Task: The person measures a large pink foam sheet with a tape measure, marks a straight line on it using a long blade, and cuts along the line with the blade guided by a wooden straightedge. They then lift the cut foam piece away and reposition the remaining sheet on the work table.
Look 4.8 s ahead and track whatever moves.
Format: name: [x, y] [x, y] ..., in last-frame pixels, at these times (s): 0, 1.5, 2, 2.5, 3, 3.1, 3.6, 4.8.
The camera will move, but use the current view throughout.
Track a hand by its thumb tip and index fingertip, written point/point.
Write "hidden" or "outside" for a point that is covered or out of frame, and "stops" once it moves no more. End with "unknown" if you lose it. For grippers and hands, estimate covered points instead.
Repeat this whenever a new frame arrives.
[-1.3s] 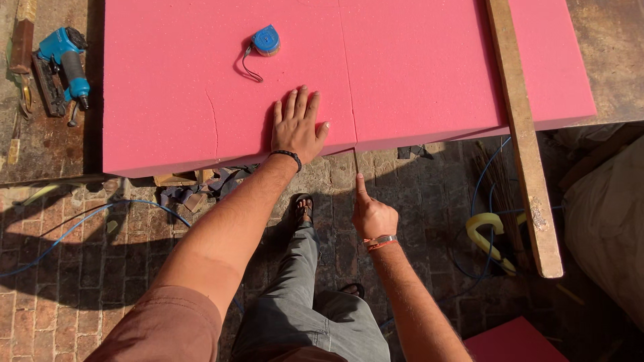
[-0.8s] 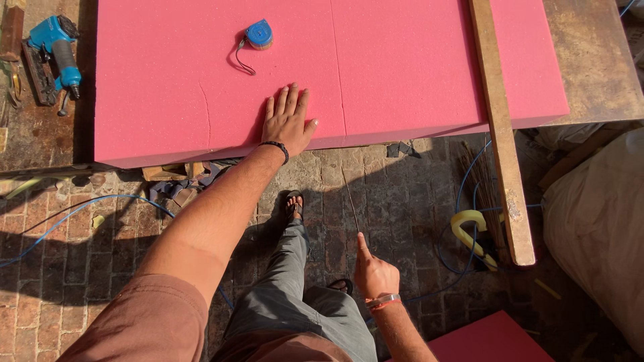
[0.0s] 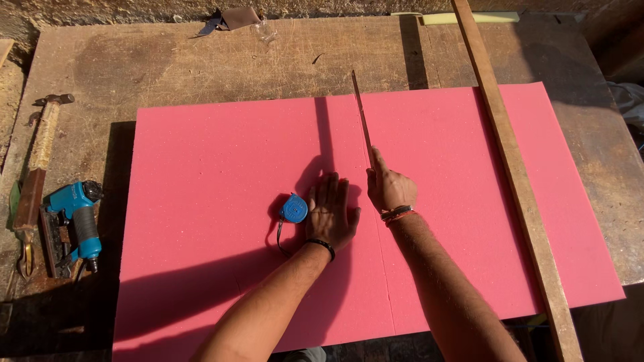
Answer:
long thin metal blade: [363, 119] [357, 122] [375, 223] [375, 272] [375, 321] [379, 341] [329, 262] hidden
blue tape measure with strap: [294, 209] [294, 209] [294, 209] [294, 209] [294, 209] [294, 209] [294, 209] [229, 173]
left hand: [355, 210]/[342, 178] [359, 223]/[345, 189] [356, 215]/[343, 182] [350, 291]/[342, 255] [332, 305]/[321, 261] [318, 315]/[311, 271] [288, 305]/[294, 288] [140, 272]/[140, 266]
right hand: [370, 172]/[378, 146] [365, 153]/[364, 146] [378, 251]/[376, 230] [372, 269]/[370, 248] outside outside [346, 331]/[353, 300] [207, 181]/[214, 167]

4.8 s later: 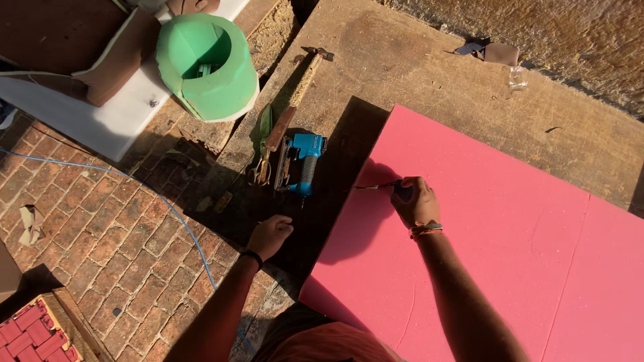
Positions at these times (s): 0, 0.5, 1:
blue tape measure with strap: [404, 190] [347, 152] [347, 152]
left hand: [292, 228]/[290, 220] [295, 251]/[294, 240] [358, 247]/[334, 221]
right hand: [392, 193]/[404, 184] [354, 201]/[357, 189] [509, 361]/outside

